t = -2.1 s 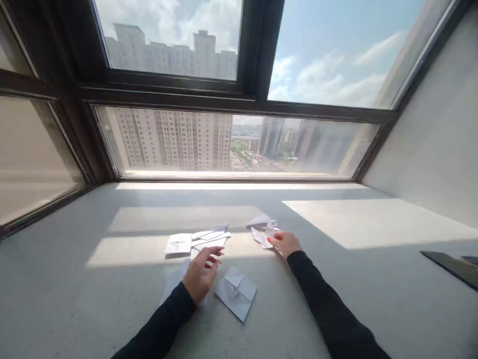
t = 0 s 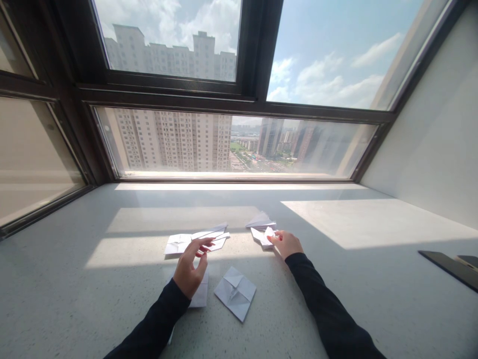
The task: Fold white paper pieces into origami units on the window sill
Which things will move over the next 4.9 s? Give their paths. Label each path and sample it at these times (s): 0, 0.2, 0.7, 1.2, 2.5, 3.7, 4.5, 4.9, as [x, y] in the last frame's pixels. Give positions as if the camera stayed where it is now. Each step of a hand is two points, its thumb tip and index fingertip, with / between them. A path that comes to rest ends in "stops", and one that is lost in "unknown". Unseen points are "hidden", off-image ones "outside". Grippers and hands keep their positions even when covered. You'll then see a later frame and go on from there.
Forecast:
square white origami unit: [235, 293] [235, 293] [235, 293] [235, 293] [243, 246] [219, 261] [222, 259] [223, 251]
square white origami unit: [197, 291] [197, 291] [197, 291] [197, 291] [199, 242] [217, 264] [220, 255] [224, 252]
left hand: [206, 255]/[214, 240] [206, 256]/[215, 240] [204, 255]/[214, 241] [198, 249]/[202, 252] [195, 241]/[189, 246] [215, 253]/[213, 243] [221, 260]/[211, 233] [174, 283]/[181, 264]
right hand: [270, 237]/[273, 240] [270, 236]/[273, 241] [272, 233]/[274, 231] [229, 256]/[227, 240] [245, 239]/[257, 222] [222, 262]/[228, 240] [228, 254]/[232, 240] [232, 248]/[234, 254]

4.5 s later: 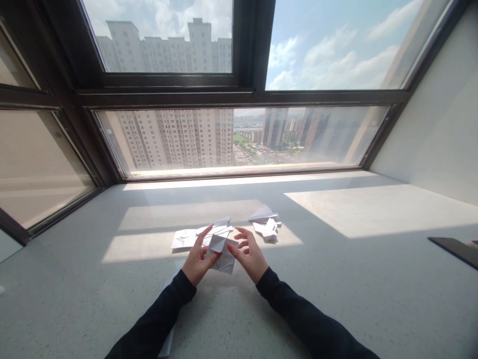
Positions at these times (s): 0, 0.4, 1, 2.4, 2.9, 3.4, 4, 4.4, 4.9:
square white origami unit: [223, 252] [224, 245] [224, 250] [222, 251] [221, 253] [223, 251] [220, 253] [253, 273] [284, 255]
square white origami unit: [184, 239] [184, 239] [185, 238] [220, 248] hidden hidden hidden hidden hidden
left hand: [223, 253]/[214, 228] [181, 275]/[187, 257] [177, 240]/[183, 232] [221, 260]/[217, 235] [220, 258]/[218, 249] [221, 257]/[221, 248] [227, 262]/[215, 236] [228, 264]/[225, 248] [199, 238]/[197, 228]
right hand: [230, 247]/[234, 234] [234, 242]/[237, 247] [232, 244]/[236, 250] [232, 249]/[234, 251] [229, 252]/[233, 257] [231, 250]/[234, 258] [226, 256]/[232, 259] [255, 267]/[266, 266] [286, 251]/[294, 253]

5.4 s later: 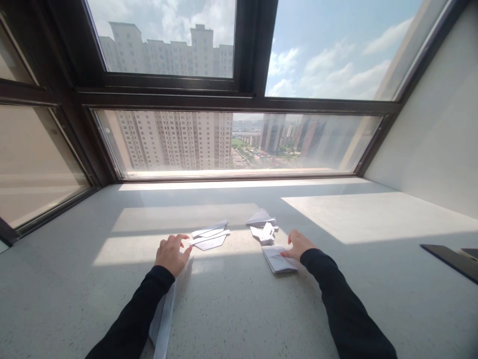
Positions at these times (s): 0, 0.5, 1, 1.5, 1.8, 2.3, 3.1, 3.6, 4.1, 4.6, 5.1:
long folded white paper unit: [164, 319] [164, 306] [214, 247] [230, 236] [230, 234] [219, 251] [215, 260] [221, 258] [217, 260] [218, 261] [214, 260]
long folded white paper unit: [210, 240] [210, 240] [210, 240] [210, 240] [208, 249] [205, 260] [212, 260] [219, 258] [216, 260] stops
left hand: [190, 247]/[187, 241] [182, 286]/[181, 264] [203, 242]/[200, 239] [203, 255]/[210, 247] [204, 255]/[199, 250] [194, 259]/[200, 256] [200, 261]/[207, 261] [210, 265]/[218, 256] [212, 261]/[211, 264] [211, 263]/[206, 266] [196, 236]/[204, 233]
right hand: [285, 254]/[290, 243] [239, 255]/[234, 251] [223, 261]/[221, 251] [238, 238]/[240, 247] [238, 239]/[239, 247] [230, 250]/[236, 256] [226, 261]/[231, 264] [227, 259]/[229, 237] [228, 259]/[230, 261] [227, 262]/[228, 263] [225, 259]/[223, 260]

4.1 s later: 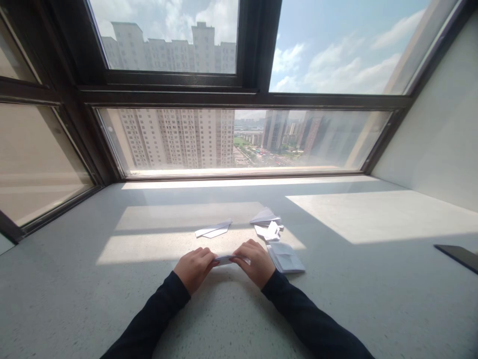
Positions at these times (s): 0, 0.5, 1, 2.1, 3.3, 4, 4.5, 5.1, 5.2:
long folded white paper unit: [223, 260] [222, 261] [217, 260] [215, 254] [219, 259] [219, 256] [222, 259] [222, 261] [227, 261]
long folded white paper unit: [213, 230] [213, 230] [213, 230] [214, 239] [221, 258] [221, 254] [223, 256] [224, 261] [230, 262]
left hand: [216, 261]/[215, 264] [215, 263]/[210, 266] [200, 235]/[207, 232] [203, 252]/[201, 250] [211, 252]/[217, 248] [209, 251]/[212, 237] [216, 263]/[210, 266] [214, 263]/[209, 264] [217, 266]/[211, 269]

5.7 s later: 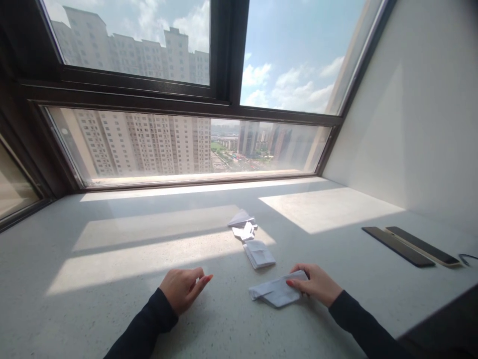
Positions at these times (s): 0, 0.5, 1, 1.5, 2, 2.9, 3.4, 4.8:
long folded white paper unit: [279, 290] [271, 280] stops
left hand: [209, 277]/[198, 290] [203, 273]/[197, 289] [201, 271]/[197, 284] [185, 259]/[189, 252] [188, 268]/[192, 262] [190, 269]/[189, 272] stops
right hand: [286, 282]/[290, 283] [280, 270]/[280, 270] [286, 263]/[282, 250] [189, 310]/[206, 304] [191, 301]/[202, 303] [192, 304]/[202, 306] stops

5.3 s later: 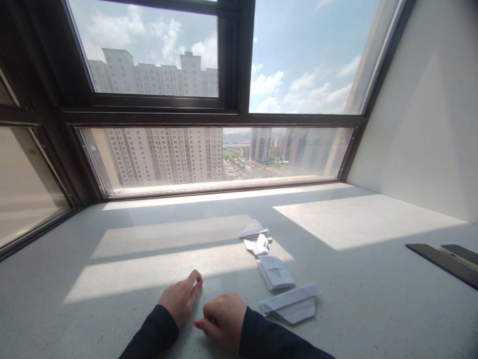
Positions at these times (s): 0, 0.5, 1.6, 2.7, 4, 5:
right hand: [198, 328]/[209, 330] [198, 327]/[209, 329] [199, 327]/[209, 330] [198, 328]/[209, 329] [198, 328]/[208, 329] [239, 234]/[239, 231]

